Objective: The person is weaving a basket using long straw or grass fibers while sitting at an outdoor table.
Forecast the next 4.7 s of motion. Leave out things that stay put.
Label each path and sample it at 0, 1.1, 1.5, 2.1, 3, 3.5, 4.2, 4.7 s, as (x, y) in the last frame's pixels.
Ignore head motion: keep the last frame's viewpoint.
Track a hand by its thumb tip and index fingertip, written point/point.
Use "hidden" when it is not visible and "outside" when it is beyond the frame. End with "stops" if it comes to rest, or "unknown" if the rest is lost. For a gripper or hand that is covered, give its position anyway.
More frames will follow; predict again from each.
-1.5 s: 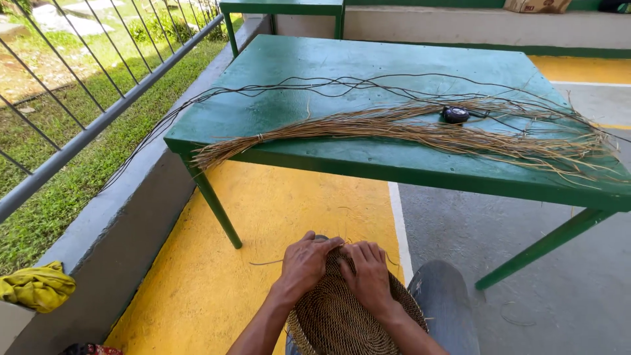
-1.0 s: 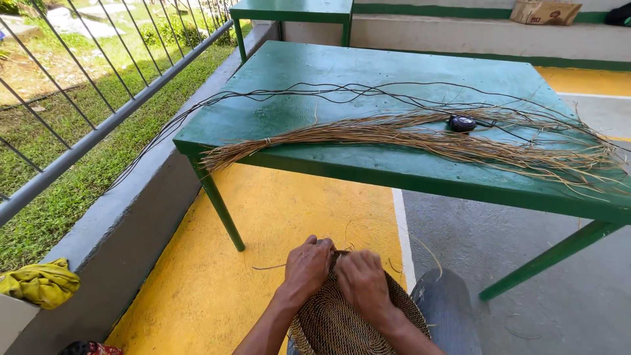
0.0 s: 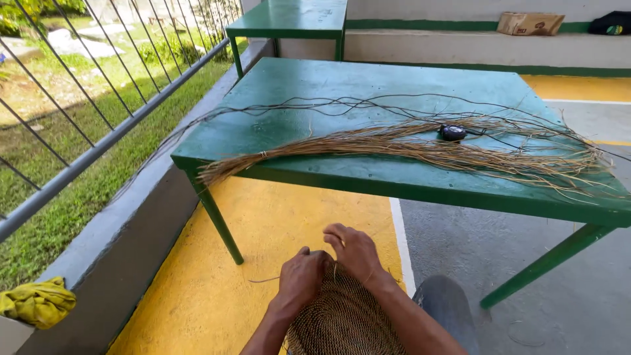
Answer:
thin straw weaving strand: (347, 274) (358, 262) (359, 273) (358, 268) (367, 267) (366, 274) (367, 271) (362, 269)
right hand: (324, 234)/(324, 228) (380, 202)/(382, 185) (349, 228)/(346, 223) (339, 242)/(338, 244) (350, 232)/(345, 235) (337, 247)/(338, 251) (338, 248)/(338, 252) (334, 254)/(336, 261)

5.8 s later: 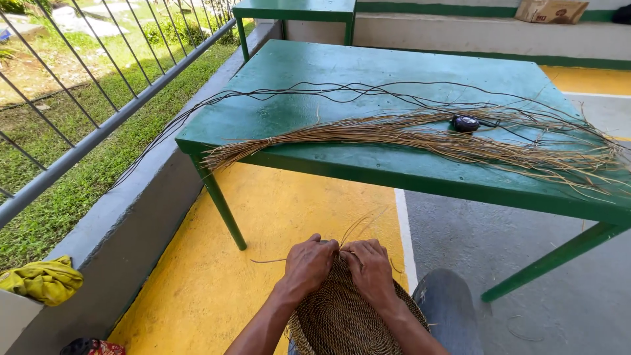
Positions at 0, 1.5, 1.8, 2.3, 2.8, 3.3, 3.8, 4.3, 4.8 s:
oval woven basket: (350, 316) (354, 315) (361, 308) (362, 302) (361, 309) (363, 314) (357, 314) (356, 310) (356, 316)
thin straw weaving strand: (353, 229) (342, 235) (332, 286) (331, 285) (345, 218) (335, 206) (343, 258) (336, 254) (422, 230)
left hand: (334, 253)/(332, 255) (331, 262)/(343, 250) (328, 255)/(343, 249) (329, 252)/(341, 244) (331, 255)/(345, 248) (334, 256)/(341, 251) (327, 256)/(323, 252) stops
right hand: (344, 254)/(347, 249) (333, 284)/(328, 275) (323, 331)/(321, 306) (316, 348)/(317, 344) (343, 304)/(330, 291) (332, 306)/(329, 308) (338, 290)/(340, 268) (337, 270)/(335, 272) (334, 268)/(331, 258)

